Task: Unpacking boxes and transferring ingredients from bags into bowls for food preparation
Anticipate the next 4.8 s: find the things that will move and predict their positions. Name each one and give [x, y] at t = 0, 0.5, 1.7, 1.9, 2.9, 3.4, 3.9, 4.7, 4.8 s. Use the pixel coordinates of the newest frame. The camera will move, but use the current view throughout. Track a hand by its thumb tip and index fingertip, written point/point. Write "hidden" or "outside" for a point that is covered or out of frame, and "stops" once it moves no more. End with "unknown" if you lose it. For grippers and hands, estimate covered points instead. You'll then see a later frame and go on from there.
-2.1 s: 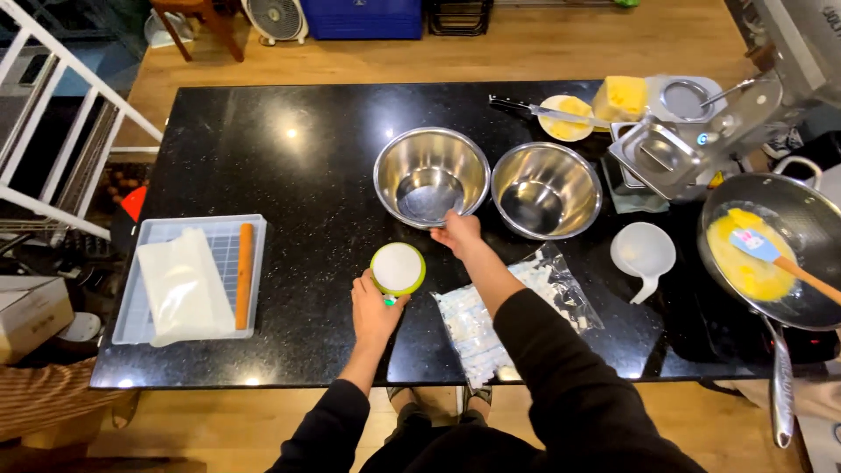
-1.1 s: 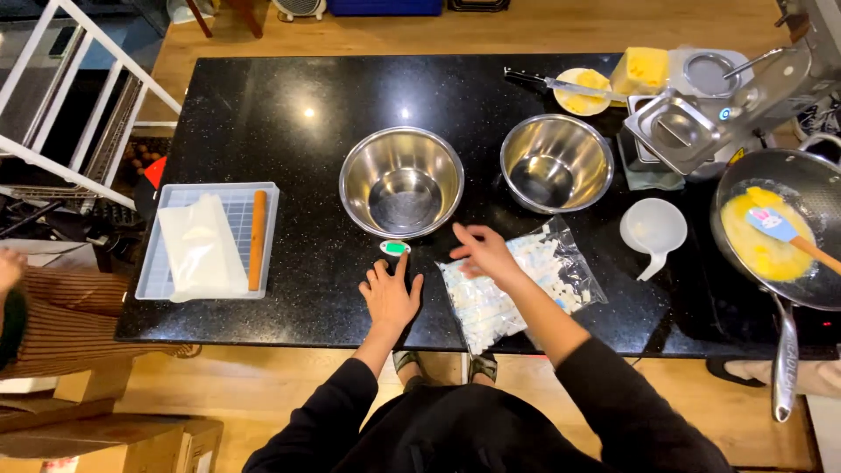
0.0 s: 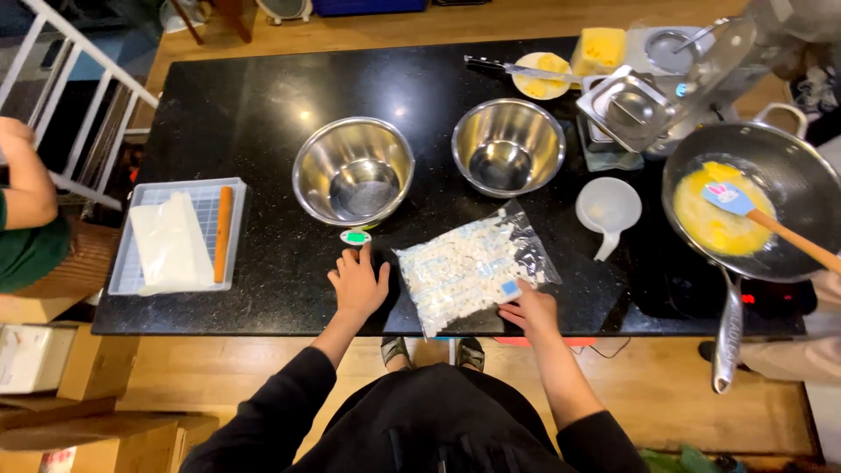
clear bag of marshmallows: [473, 269] [477, 274] [488, 253] [487, 255] [492, 242] [476, 254] [499, 271] [489, 212] [480, 182]
torn strip of clear plastic: hidden hidden hidden hidden hidden [416, 189] [482, 231] [441, 172] [395, 151]
left hand: [386, 266]/[370, 245] [489, 242]/[482, 203] [492, 232]/[490, 230] [492, 227]/[478, 227] [486, 197]/[490, 198] [407, 190]/[422, 196] [483, 246]/[482, 219] [481, 162]/[471, 168] [432, 146]/[423, 144]
right hand: [517, 277]/[519, 291] [499, 298]/[500, 299] [506, 227]/[504, 225] [498, 228]/[496, 232] [490, 223]/[506, 199] [483, 257]/[487, 251] [512, 279]/[522, 272] [543, 235]/[497, 232] [514, 212]/[488, 201]

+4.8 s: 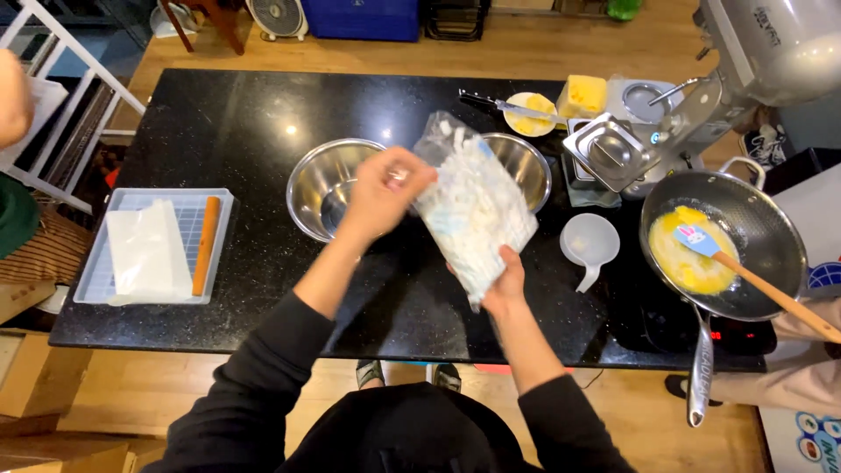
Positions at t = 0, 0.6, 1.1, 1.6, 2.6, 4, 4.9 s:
clear bag of marshmallows: [473, 210] [415, 181] [421, 163] [418, 166] [419, 173] [417, 169] [448, 182]
torn strip of clear plastic: [397, 176] [319, 170] [301, 161] [292, 178] [296, 181] [298, 182] [305, 184]
left hand: [434, 174]/[424, 171] [328, 166]/[336, 172] [308, 158]/[320, 164] [295, 174]/[309, 177] [298, 179]/[314, 177] [298, 180]/[314, 178] [329, 180]/[319, 178]
right hand: [504, 241]/[478, 229] [433, 214]/[463, 168] [436, 204]/[466, 159] [428, 205]/[469, 172] [433, 207]/[473, 175] [429, 215]/[465, 176] [467, 221]/[461, 200]

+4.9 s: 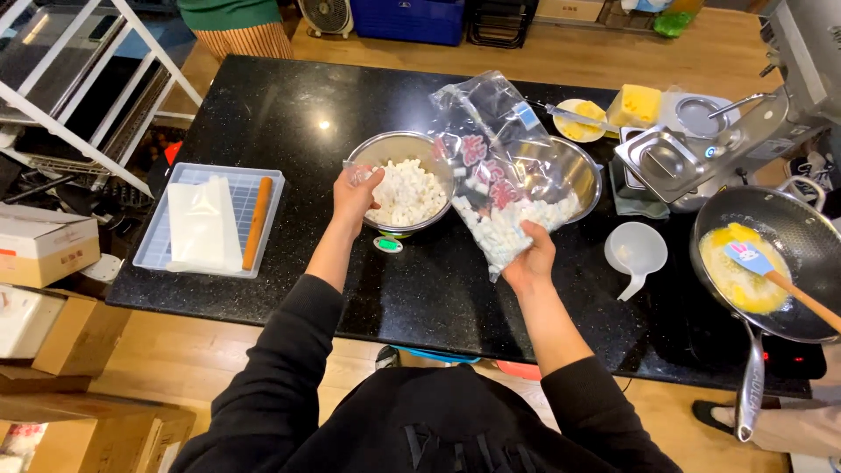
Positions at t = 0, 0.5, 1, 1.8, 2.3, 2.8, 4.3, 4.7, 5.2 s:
clear bag of marshmallows: [502, 177] [464, 216] [481, 222] [455, 215] [441, 207] [460, 216] [503, 426] [510, 419] [534, 412]
torn strip of clear plastic: [357, 171] [403, 189] hidden hidden hidden hidden hidden [461, 432] [462, 356]
teal lidded storage box: [436, 355] [436, 355] [436, 355] [436, 355] [436, 355] [436, 355] [436, 355] [436, 355] [459, 331]
left hand: [382, 168]/[370, 166] [433, 186]/[426, 190] [392, 184]/[387, 168] [410, 160]/[414, 152] [414, 172]/[413, 166] [390, 170]/[387, 151] [496, 417]/[504, 417] [479, 438]/[477, 431] [464, 365]/[473, 336]
right hand: [520, 217]/[512, 197] [496, 245]/[478, 238] [508, 253]/[498, 248] [480, 242]/[472, 241] [462, 232]/[456, 235] [482, 241]/[477, 240] [495, 449]/[507, 441] [463, 431]/[473, 418] [516, 425]/[515, 419]

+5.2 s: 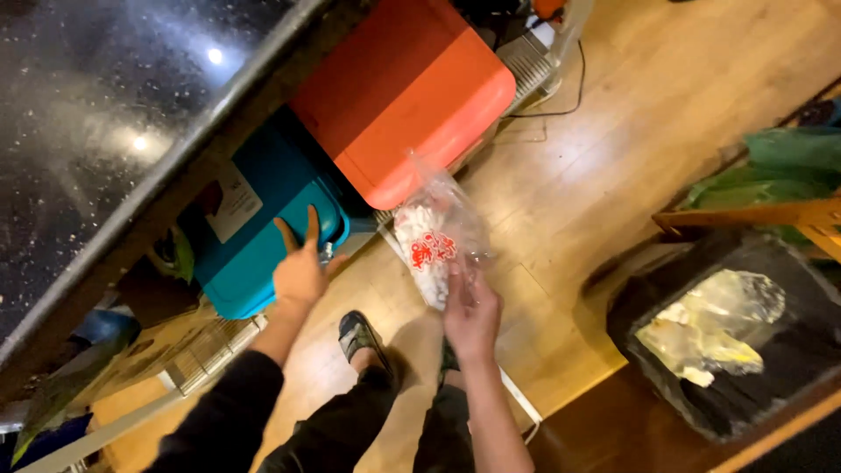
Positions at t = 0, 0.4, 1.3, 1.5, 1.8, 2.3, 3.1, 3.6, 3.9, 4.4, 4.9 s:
clear bag of marshmallows: [434, 239] [305, 194] [292, 174] [308, 165] [298, 173] [298, 151] [283, 123] stops
torn strip of clear plastic: [326, 250] [310, 262] hidden hidden hidden hidden hidden hidden hidden hidden hidden
teal lidded storage box: [263, 230] [248, 259] [257, 253] [260, 245] [262, 247] [288, 254] stops
left hand: [342, 256]/[313, 209] [324, 256]/[319, 234] [208, 284]/[207, 290] [199, 281]/[199, 290] [206, 276]/[206, 288] [203, 289]/[205, 297] [574, 363]/[574, 346] [360, 381]/[368, 364] outside/[28, 320] outside outside
right hand: [452, 270]/[447, 262] [312, 198]/[297, 184] [307, 213]/[308, 184] [310, 198]/[315, 173] [311, 209]/[312, 177] [294, 188]/[317, 147] [794, 361]/[780, 365] [581, 380]/[539, 385] [329, 194]/[333, 194] outside outside

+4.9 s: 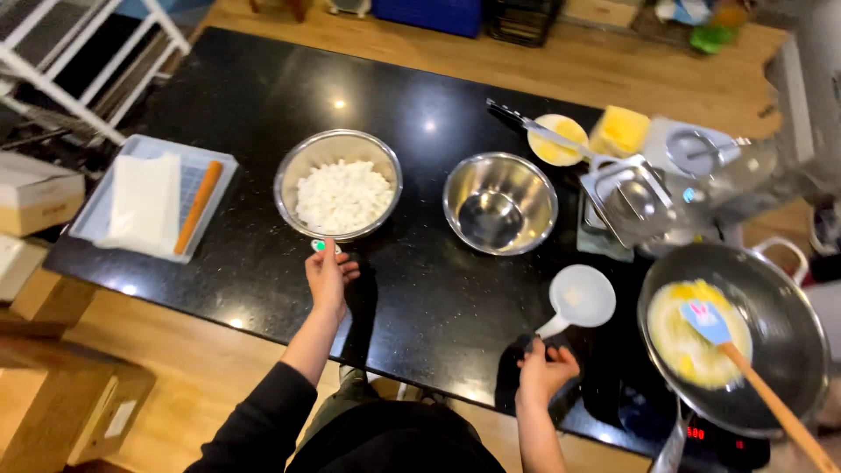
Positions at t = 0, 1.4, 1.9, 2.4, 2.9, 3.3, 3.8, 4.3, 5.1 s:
smaller steel mixing bowl: [499, 204] [353, 202] [338, 202] [338, 202] [338, 202] [338, 202] hidden hidden hidden
green and yellow ingredient pouch: hidden hidden hidden hidden hidden hidden [249, 274] [249, 274] [239, 250]
left hand: [330, 237]/[332, 251] [301, 283]/[266, 252] [240, 398]/[225, 394] [223, 437]/[224, 435] [178, 445]/[185, 441] [194, 434]/[196, 434] [278, 407]/[284, 405] [285, 408]/[288, 406] [291, 402]/[295, 400]
right hand: [535, 339]/[561, 350] [374, 244]/[389, 240] [364, 271]/[363, 255] [341, 286]/[346, 253] [253, 445]/[247, 435] [297, 421]/[302, 415] [346, 371]/[353, 372] [354, 329]/[362, 330] [256, 264]/[267, 268]

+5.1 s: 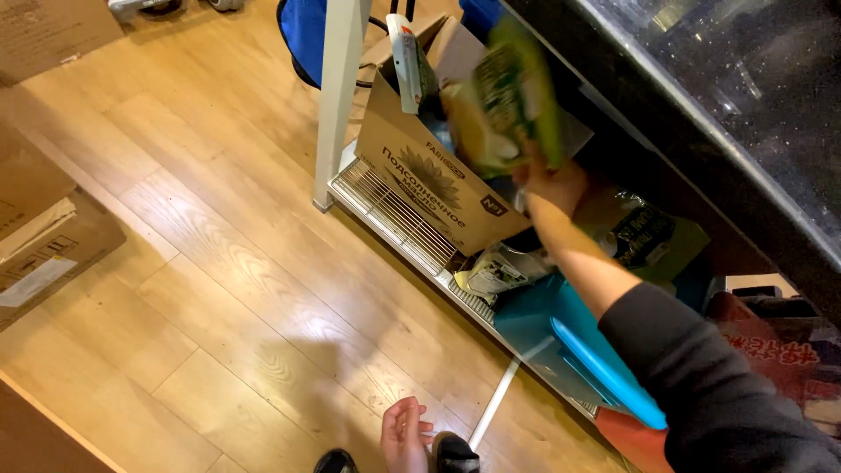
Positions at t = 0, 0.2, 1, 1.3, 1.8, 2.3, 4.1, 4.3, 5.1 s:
green and yellow ingredient pouch: [506, 102] [516, 81] [423, 81] [423, 81] [423, 81] [423, 81] hidden hidden hidden
left hand: [413, 404]/[412, 401] [405, 408]/[404, 406] [403, 411]/[405, 411] [402, 412]/[404, 412] [399, 408]/[399, 404] [411, 407]/[413, 407] outside outside unknown
right hand: [531, 144]/[524, 161] [552, 101]/[547, 106] [486, 224]/[478, 218] [474, 205]/[476, 197] [499, 187]/[512, 184] [486, 218]/[503, 186] unknown

